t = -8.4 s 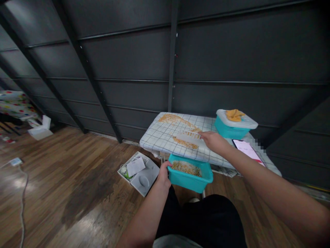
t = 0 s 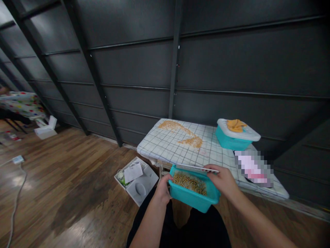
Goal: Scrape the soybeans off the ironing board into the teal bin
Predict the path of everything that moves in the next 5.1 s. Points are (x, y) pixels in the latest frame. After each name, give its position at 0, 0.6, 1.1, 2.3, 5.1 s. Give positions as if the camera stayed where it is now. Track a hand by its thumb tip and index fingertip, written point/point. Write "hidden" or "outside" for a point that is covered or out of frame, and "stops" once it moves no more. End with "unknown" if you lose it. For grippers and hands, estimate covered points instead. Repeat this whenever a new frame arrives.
white slotted plastic scraper: (197, 169) (195, 141) (197, 148) (202, 163) (191, 137)
right hand: (208, 173)/(202, 171) (203, 145)/(200, 143) (205, 152)/(202, 149) (210, 166)/(206, 164) (199, 142)/(196, 139)

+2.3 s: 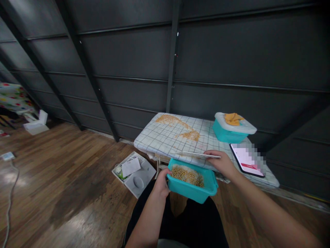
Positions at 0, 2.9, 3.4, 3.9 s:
white slotted plastic scraper: (199, 156) (188, 131) (190, 134) (193, 143)
loose soybeans: (190, 135) (187, 137) (186, 141) (185, 148)
right hand: (207, 159)/(203, 157) (196, 135)/(194, 133) (196, 139)/(193, 136) (200, 145)/(197, 144)

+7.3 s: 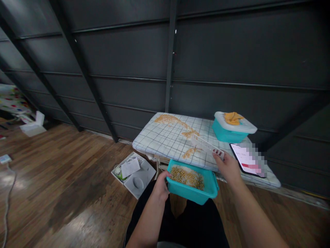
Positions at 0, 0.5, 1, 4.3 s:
open teal plastic bin: (191, 183) (190, 184) (190, 183) (182, 174)
white slotted plastic scraper: (209, 148) (198, 152) (196, 162) (160, 117)
loose soybeans: (190, 152) (189, 153) (184, 158) (181, 137)
left hand: (171, 174)/(173, 173) (170, 176)/(173, 174) (169, 175)/(172, 173) (163, 171)/(165, 169)
right hand: (214, 153)/(213, 152) (204, 160)/(201, 156) (205, 169)/(199, 165) (165, 117)/(164, 115)

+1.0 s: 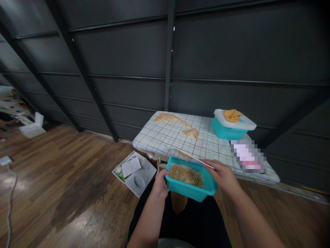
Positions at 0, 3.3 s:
open teal plastic bin: (190, 180) (183, 171)
white slotted plastic scraper: (196, 159) (160, 116)
loose soybeans: (185, 156) (181, 135)
left hand: (170, 172)/(173, 170) (164, 169)/(166, 167)
right hand: (205, 166)/(199, 162) (165, 115)/(164, 113)

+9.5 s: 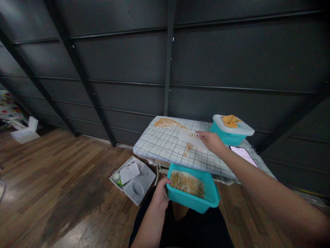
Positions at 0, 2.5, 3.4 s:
white slotted plastic scraper: (192, 138) (202, 155) (189, 162)
loose soybeans: (188, 147) (196, 141) (196, 141)
right hand: (200, 136)/(194, 133) (217, 164)/(207, 159) (208, 166)/(196, 160)

